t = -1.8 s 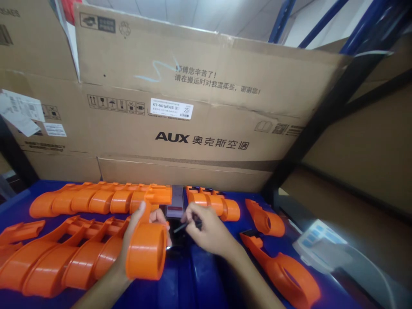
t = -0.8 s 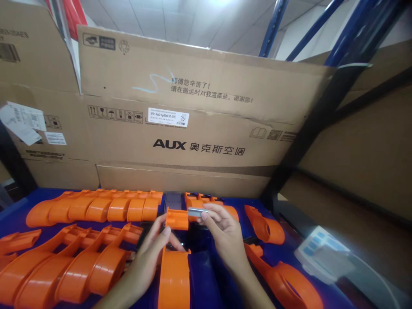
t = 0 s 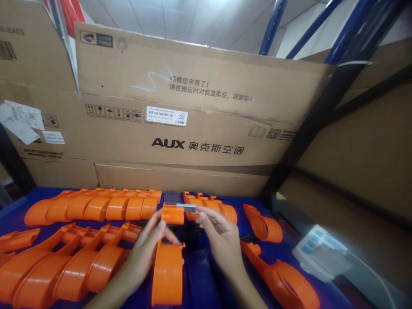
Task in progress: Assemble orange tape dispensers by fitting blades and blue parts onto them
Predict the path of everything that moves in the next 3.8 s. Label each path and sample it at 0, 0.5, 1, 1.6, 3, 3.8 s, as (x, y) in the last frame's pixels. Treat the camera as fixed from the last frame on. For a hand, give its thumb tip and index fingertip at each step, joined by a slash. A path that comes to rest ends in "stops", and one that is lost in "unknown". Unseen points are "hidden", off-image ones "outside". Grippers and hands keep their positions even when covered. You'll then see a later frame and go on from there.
orange tape dispenser body: (169, 255) (172, 260) (165, 254) (165, 256) (174, 267) (160, 264)
serrated metal blade: (186, 208) (179, 210) (172, 205) (172, 206) (178, 215) (168, 211)
black plastic blade guard: hidden hidden hidden hidden (182, 222) (167, 216)
left hand: (166, 218)/(169, 212) (169, 226)/(176, 224) (166, 215)/(170, 236) (165, 217)/(167, 214) (175, 233)/(176, 218) (169, 224)/(165, 221)
right hand: (199, 213)/(197, 207) (193, 222)/(188, 212) (211, 229)/(207, 228) (203, 235)/(196, 228) (191, 227)/(186, 217) (187, 233)/(183, 238)

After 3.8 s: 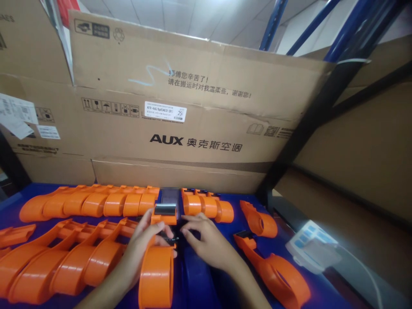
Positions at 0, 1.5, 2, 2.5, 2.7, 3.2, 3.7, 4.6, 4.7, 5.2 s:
orange tape dispenser body: (158, 257) (163, 259) (163, 259) (163, 261) (164, 261) (165, 262) (161, 270) (149, 258) (145, 252) (151, 257)
serrated metal blade: (165, 206) (168, 211) (168, 211) (169, 213) (169, 213) (171, 214) hidden hidden hidden hidden
black plastic blade guard: (165, 211) (168, 216) (168, 217) (169, 219) (169, 219) (171, 220) (174, 224) hidden hidden hidden
small blue side cap: hidden (196, 217) (190, 224) (183, 227) (183, 227) (182, 228) (185, 233) (146, 207) (140, 203) (146, 209)
left hand: (167, 219)/(163, 216) (170, 221)/(169, 214) (170, 221)/(168, 215) (172, 222)/(169, 215) (172, 222)/(169, 214) (173, 225)/(170, 215) (176, 227)/(171, 207) (148, 207)/(166, 205) (141, 202)/(162, 200) (145, 207)/(162, 203)
right hand: (185, 228)/(181, 233) (196, 216)/(201, 221) (190, 221)/(197, 227) (185, 228)/(189, 233) (184, 231)/(188, 237) (183, 231)/(187, 239) (194, 224)/(189, 210) (184, 226)/(186, 232) (173, 244)/(181, 245) (170, 250)/(175, 256)

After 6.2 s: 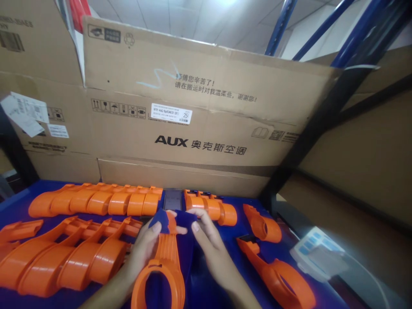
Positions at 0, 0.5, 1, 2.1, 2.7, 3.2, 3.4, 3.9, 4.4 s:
orange tape dispenser body: (164, 264) (169, 263) (179, 234) (173, 230) (170, 226) (171, 225) (173, 233) (190, 264) (192, 214)
serrated metal blade: hidden hidden hidden hidden hidden hidden hidden (172, 215) (159, 187)
black plastic blade guard: hidden hidden hidden hidden hidden hidden hidden (172, 225) (163, 189)
small blue side cap: (161, 221) (159, 230) (168, 240) hidden hidden hidden hidden (191, 228) hidden
large blue plastic cover: (187, 236) (211, 230) (198, 232) (192, 238) (189, 241) (188, 240) (195, 239) (206, 244) (177, 201)
left hand: (161, 221)/(171, 211) (159, 232)/(166, 211) (173, 240)/(164, 208) (172, 243)/(168, 212) (173, 233)/(164, 219) (171, 234)/(163, 218) (170, 256)/(168, 213) (173, 258)/(169, 223) (164, 216)/(168, 211)
right hand: (193, 222)/(190, 216) (217, 213)/(209, 206) (191, 238)/(188, 215) (183, 249)/(187, 214) (182, 249)/(182, 219) (181, 250)/(182, 220) (189, 257)/(193, 214) (213, 244)/(189, 230) (204, 233)/(208, 211)

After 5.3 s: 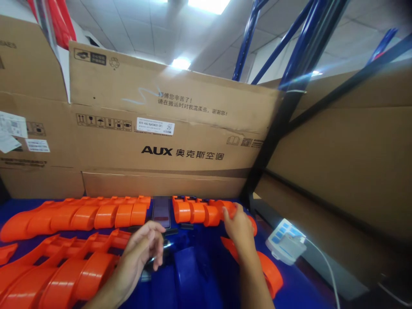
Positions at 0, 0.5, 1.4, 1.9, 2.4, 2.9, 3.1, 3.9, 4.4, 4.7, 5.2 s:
orange tape dispenser body: (252, 226) (243, 223) (208, 204) (139, 238) (124, 240) (124, 243) (124, 244) (149, 255) (153, 258) (157, 257) (154, 253)
serrated metal blade: hidden hidden hidden hidden hidden hidden hidden (175, 213) (176, 214) (175, 212) (167, 209)
left hand: (155, 228)/(164, 230) (170, 236)/(173, 240) (161, 226)/(164, 217) (142, 214)/(147, 206) (131, 209)/(144, 208) (133, 209)/(143, 207) (133, 209)/(143, 208) (151, 217)/(153, 211) (154, 220)/(155, 211) (157, 220)/(156, 211) (153, 219)/(155, 210)
right hand: (227, 206)/(235, 202) (240, 205)/(246, 201) (215, 201)/(219, 191) (164, 242)/(162, 232) (145, 280)/(147, 267) (149, 259)/(145, 250) (156, 246)/(152, 247) (179, 207)/(178, 213) (179, 209)/(178, 215) (176, 209)/(175, 214) (179, 211)/(175, 217)

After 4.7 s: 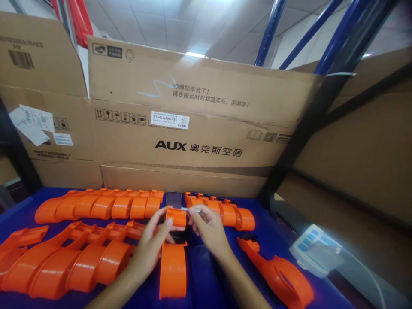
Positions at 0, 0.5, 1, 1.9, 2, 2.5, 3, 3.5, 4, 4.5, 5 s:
orange tape dispenser body: (173, 255) (171, 250) (168, 249) (164, 252) (165, 251) (174, 256) (176, 259) (171, 260) stops
serrated metal blade: (189, 209) (181, 206) (174, 204) (171, 204) (171, 204) (173, 209) (176, 211) (171, 211) (175, 214) stops
black plastic blade guard: hidden hidden hidden hidden hidden (187, 210) (180, 217) (171, 217) (174, 220) stops
black plastic blade guard: hidden hidden hidden hidden hidden (187, 210) (180, 217) (171, 217) (174, 220) stops
left hand: (171, 216)/(170, 207) (167, 214)/(168, 205) (166, 212)/(165, 204) (163, 211)/(163, 207) (164, 211)/(164, 207) (172, 219)/(169, 208) (176, 224)/(172, 209) (175, 226)/(173, 215) (177, 226)/(176, 218) stops
right hand: (191, 207)/(189, 211) (195, 208)/(190, 214) (187, 216)/(182, 220) (180, 236)/(179, 233) (180, 236)/(179, 232) (194, 214)/(192, 206) (188, 222)/(182, 212) (201, 216)/(199, 218) (202, 232)/(200, 236) (201, 219)/(201, 220) (198, 217)/(200, 216)

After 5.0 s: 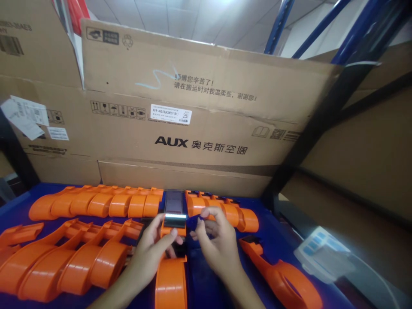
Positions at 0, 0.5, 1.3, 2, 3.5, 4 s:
orange tape dispenser body: (171, 265) (169, 261) (168, 263) (169, 262) (159, 263) (161, 272)
small blue side cap: (194, 223) (193, 217) (186, 228) (184, 229) (154, 216) (167, 228)
left hand: (177, 227)/(177, 218) (174, 221)/(174, 217) (175, 224)/(174, 216) (176, 224)/(174, 214) (156, 209)/(173, 208) (169, 223)/(184, 225)
right hand: (199, 218)/(201, 217) (195, 220)/(198, 221) (188, 232)/(189, 241) (185, 234)/(190, 245) (186, 260)/(194, 268) (201, 225)/(209, 242)

